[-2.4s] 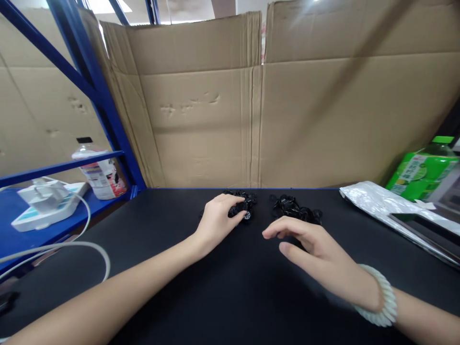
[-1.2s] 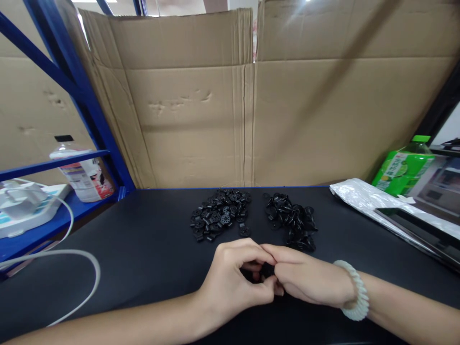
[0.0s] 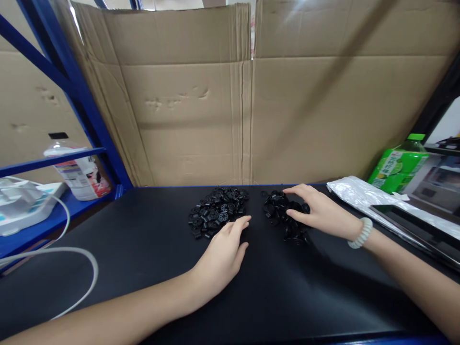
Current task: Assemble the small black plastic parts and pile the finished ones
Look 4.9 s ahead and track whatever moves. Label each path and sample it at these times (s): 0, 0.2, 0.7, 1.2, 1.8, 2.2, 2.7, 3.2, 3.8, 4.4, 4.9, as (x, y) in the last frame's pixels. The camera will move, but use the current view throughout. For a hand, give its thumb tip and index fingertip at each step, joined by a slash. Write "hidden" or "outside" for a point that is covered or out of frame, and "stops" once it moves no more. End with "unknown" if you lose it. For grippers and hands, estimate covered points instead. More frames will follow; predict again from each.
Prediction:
small black plastic part: hidden hidden (260, 241) (260, 247) (261, 252) (261, 251) (286, 198) hidden hidden hidden hidden
small black plastic part: hidden hidden hidden hidden hidden hidden hidden hidden (256, 247) (260, 244) (264, 253)
left hand: (243, 243)/(253, 221) (243, 243)/(257, 233) (260, 249)/(267, 237) (262, 254)/(270, 241) (261, 258)/(271, 246) (256, 244)/(261, 242) (251, 242)/(257, 234) (262, 267)/(259, 233) (256, 259)/(261, 242) (257, 250)/(261, 240) (271, 268)/(274, 252)
right hand: (289, 209)/(282, 193) (289, 205)/(280, 189) (264, 237)/(260, 231) (262, 247)/(250, 246) (261, 250)/(239, 248) (259, 257)/(237, 238) (285, 208)/(282, 196) (296, 203)/(287, 191) (279, 229)/(268, 229) (268, 248)/(253, 242) (263, 260)/(257, 257)

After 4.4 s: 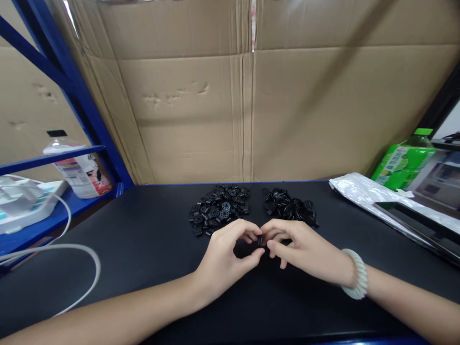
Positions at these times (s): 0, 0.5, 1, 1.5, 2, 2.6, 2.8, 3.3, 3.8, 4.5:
small black plastic part: (261, 241) (265, 252) (267, 262) (273, 256) (306, 198) hidden hidden hidden hidden hidden
small black plastic part: hidden hidden hidden hidden hidden hidden hidden (255, 247) (263, 254) (270, 257)
left hand: (258, 248)/(263, 238) (273, 266)/(276, 250) (280, 275)/(281, 262) (262, 254)/(267, 247) (264, 265)/(277, 250) (268, 272)/(266, 231) (265, 271)/(273, 250) (259, 255)/(266, 242) (268, 260)/(277, 250) (268, 264)/(279, 252)
right hand: (270, 246)/(254, 240) (265, 258)/(258, 255) (276, 271)/(262, 261) (280, 268)/(259, 252) (307, 204)/(299, 193) (276, 235)/(261, 228) (275, 234)/(263, 231) (274, 232)/(268, 234) (265, 253)/(256, 253) (281, 270)/(259, 253)

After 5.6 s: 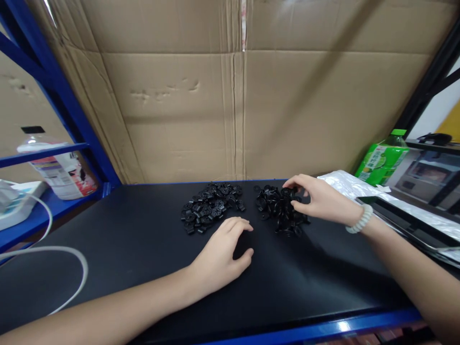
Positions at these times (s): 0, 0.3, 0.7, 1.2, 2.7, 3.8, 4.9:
small black plastic part: hidden hidden hidden (249, 230) (255, 256) (282, 210) hidden
left hand: (248, 249)/(254, 232) (248, 233)/(246, 208) (230, 217)/(236, 213) (241, 232)/(247, 234) (261, 263)/(270, 256) (259, 265)/(254, 229) (253, 251)/(266, 240)
right hand: (294, 201)/(283, 188) (283, 201)/(271, 191) (271, 216)/(258, 213) (253, 233)/(249, 225) (261, 263)/(250, 250) (283, 206)/(280, 191) (256, 248)/(248, 239)

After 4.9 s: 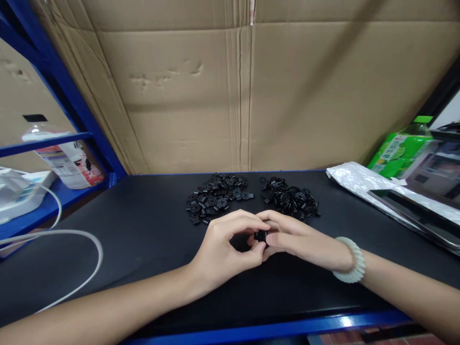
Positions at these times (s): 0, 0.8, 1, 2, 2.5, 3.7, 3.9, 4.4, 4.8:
small black plastic part: (262, 236) (263, 242) (263, 224) hidden hidden hidden hidden hidden hidden
small black plastic part: (249, 196) (249, 196) (249, 196) (256, 221) (260, 232) (268, 243) (269, 249) (265, 254) (266, 251)
left hand: (261, 243)/(275, 232) (266, 239)/(273, 246) (254, 214)/(255, 219) (262, 238)/(260, 204) (255, 234)/(263, 231) (273, 252)/(278, 238) (276, 262)/(280, 243) (277, 271)/(279, 245) (274, 264)/(279, 247)
right hand: (265, 240)/(256, 231) (266, 243)/(244, 227) (263, 236)/(249, 207) (280, 217)/(266, 215) (263, 236)/(266, 238) (270, 257)/(255, 241) (272, 265)/(257, 248) (270, 269)/(249, 255) (267, 263)/(253, 256)

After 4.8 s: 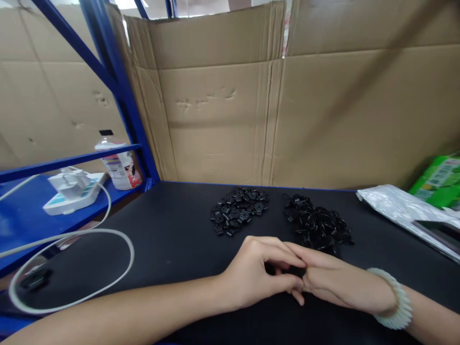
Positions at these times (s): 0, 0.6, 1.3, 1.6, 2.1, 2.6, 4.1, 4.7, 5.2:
small black plastic part: (296, 272) (299, 271) (303, 270) (304, 266) (326, 209) hidden hidden hidden hidden
small black plastic part: hidden hidden hidden hidden hidden hidden (288, 238) (293, 247) (297, 265)
left hand: (306, 288)/(312, 270) (301, 285)/(310, 270) (305, 281)/(315, 270) (294, 265)/(309, 260) (284, 258)/(298, 241) (291, 263)/(282, 225) (287, 248)/(290, 234) (297, 258)/(298, 243) (308, 280)/(309, 263)
right hand: (299, 285)/(283, 274) (307, 284)/(286, 269) (312, 287)/(284, 268) (305, 277)/(274, 251) (325, 220)/(317, 204) (309, 253)/(289, 234) (297, 243)/(292, 242) (295, 251)/(286, 248) (306, 281)/(284, 252)

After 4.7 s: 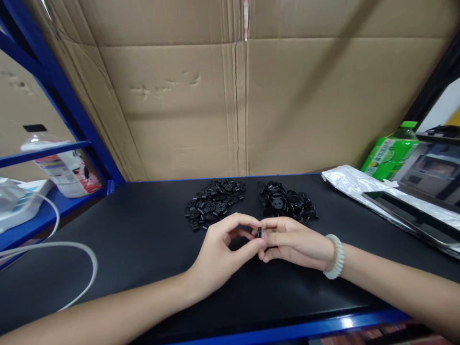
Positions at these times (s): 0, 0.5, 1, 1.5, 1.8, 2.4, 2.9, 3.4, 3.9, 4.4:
small black plastic part: (259, 233) (263, 249) (266, 257) (266, 259) (265, 246) (291, 196) hidden hidden hidden hidden
small black plastic part: hidden hidden hidden hidden hidden hidden hidden (257, 243) (265, 240) (266, 249)
left hand: (263, 243)/(264, 229) (273, 261)/(274, 245) (273, 268)/(279, 259) (269, 270)/(277, 261) (254, 240)/(260, 233) (258, 253)/(268, 235) (265, 262)/(261, 229) (256, 245)/(265, 242) (267, 249)/(267, 239) (268, 256)/(272, 247)
right hand: (261, 236)/(255, 234) (271, 262)/(251, 240) (275, 271)/(259, 252) (277, 269)/(259, 254) (277, 263)/(252, 235) (290, 201)/(282, 184) (280, 216)/(267, 207) (270, 229)/(260, 218) (264, 243)/(263, 246) (268, 250)/(257, 249)

